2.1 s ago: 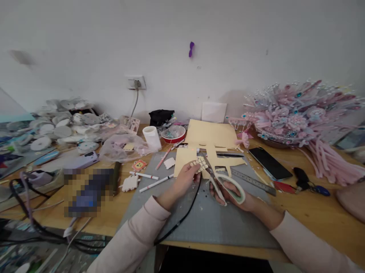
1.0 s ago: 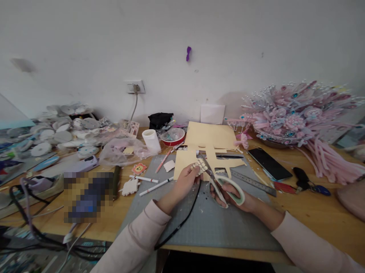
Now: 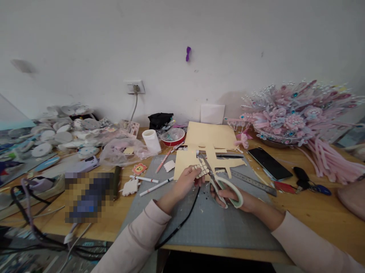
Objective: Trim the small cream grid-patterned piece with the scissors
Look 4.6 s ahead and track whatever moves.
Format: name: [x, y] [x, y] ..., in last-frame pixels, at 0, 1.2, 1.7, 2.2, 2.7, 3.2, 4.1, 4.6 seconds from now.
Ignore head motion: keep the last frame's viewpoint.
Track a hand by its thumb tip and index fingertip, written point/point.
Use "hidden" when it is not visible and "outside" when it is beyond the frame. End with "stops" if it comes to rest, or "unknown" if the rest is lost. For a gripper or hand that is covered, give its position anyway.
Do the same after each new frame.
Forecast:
small cream grid-patterned piece: [201, 169] [198, 170] [203, 172] [204, 172] [199, 170] [194, 164] [198, 168] [197, 166]
left hand: [203, 168]/[204, 179] [200, 169]/[200, 178] [205, 172]/[208, 184] [208, 172]/[209, 187] [201, 170]/[203, 179] [196, 163]/[200, 170] [204, 168]/[204, 178] [200, 169]/[199, 168]
right hand: [218, 193]/[212, 192] [216, 194]/[213, 195] [218, 191]/[213, 192] [217, 192]/[212, 192] [215, 192]/[215, 193] [222, 181]/[214, 192] [215, 188]/[214, 193] [219, 185]/[212, 195]

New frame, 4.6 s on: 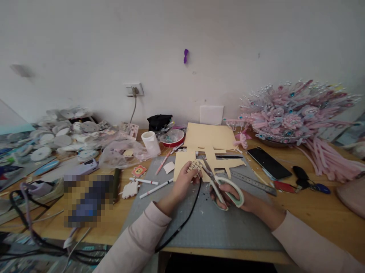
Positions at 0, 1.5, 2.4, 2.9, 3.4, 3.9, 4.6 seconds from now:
small cream grid-patterned piece: [196, 167] [195, 167] [197, 169] [199, 172] stops
left hand: [199, 170]/[198, 169] [198, 170]/[198, 167] [201, 173]/[199, 175] [202, 175]/[201, 176] [205, 175]/[205, 174] [207, 175]/[206, 174] [205, 176]/[204, 177]

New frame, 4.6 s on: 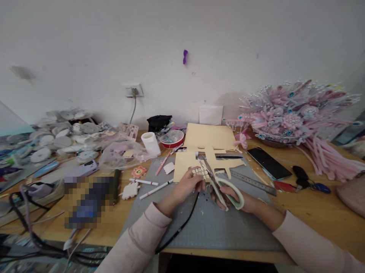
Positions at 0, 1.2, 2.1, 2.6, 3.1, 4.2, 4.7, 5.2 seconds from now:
left hand: [204, 176]/[204, 178] [200, 174]/[196, 179] [198, 171]/[196, 172] [203, 172]/[200, 176] [207, 176]/[205, 180] [201, 173]/[200, 172] stops

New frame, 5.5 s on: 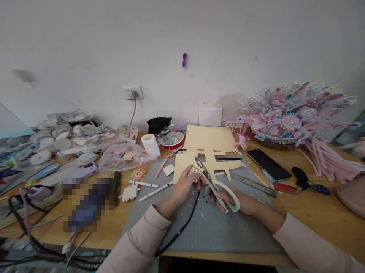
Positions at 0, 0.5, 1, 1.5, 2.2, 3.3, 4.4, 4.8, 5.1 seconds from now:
scissors with cream and pale green handles: [213, 183] [213, 185] [213, 185] [213, 185] [213, 185] [213, 184] [217, 175] stops
small cream grid-patterned piece: [196, 172] [193, 167] [193, 165] [194, 164] [193, 166] [196, 172] [194, 169] [193, 170] [197, 172]
left hand: [201, 174]/[200, 172] [198, 170]/[196, 171] [197, 168]/[194, 169] [195, 165]/[192, 166] [196, 168]/[195, 173] [205, 176]/[208, 188] [201, 171]/[202, 184] [202, 170]/[203, 183] [207, 175]/[205, 188]
right hand: [216, 193]/[211, 196] [216, 195]/[212, 196] [216, 195]/[211, 197] [214, 197]/[210, 197] [215, 196]/[211, 197] [214, 194]/[213, 198] [223, 182]/[215, 187] [217, 180]/[213, 187] [214, 184]/[214, 189]

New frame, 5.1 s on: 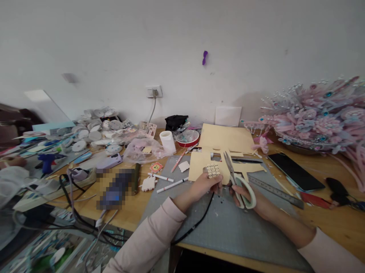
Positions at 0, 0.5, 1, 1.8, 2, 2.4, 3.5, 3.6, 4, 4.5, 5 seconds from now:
scissors with cream and pale green handles: [234, 177] [234, 175] [233, 177] [234, 176] [241, 172] [240, 173] [230, 182] [230, 182] [231, 181] [234, 181] [246, 176]
small cream grid-patterned piece: [213, 171] [222, 182] [223, 185] [223, 184] [218, 178] [215, 173] [213, 173] [213, 172] [212, 171] [215, 168] [227, 184]
left hand: [224, 175]/[221, 189] [232, 194]/[223, 202] [234, 198]/[225, 206] [233, 196]/[225, 203] [229, 187]/[223, 196] [224, 179]/[223, 190] [222, 182]/[224, 190] [222, 182]/[224, 190] [221, 181]/[223, 190] [218, 176]/[220, 186] [233, 198]/[228, 207]
right hand: [231, 185]/[230, 191] [229, 191]/[228, 187] [228, 195]/[233, 195] [228, 189]/[232, 192] [236, 178]/[232, 181] [236, 180]/[231, 182] [240, 191]/[227, 195] [240, 190]/[228, 196] [240, 190]/[229, 196] [244, 186]/[230, 196] [232, 187]/[235, 180]

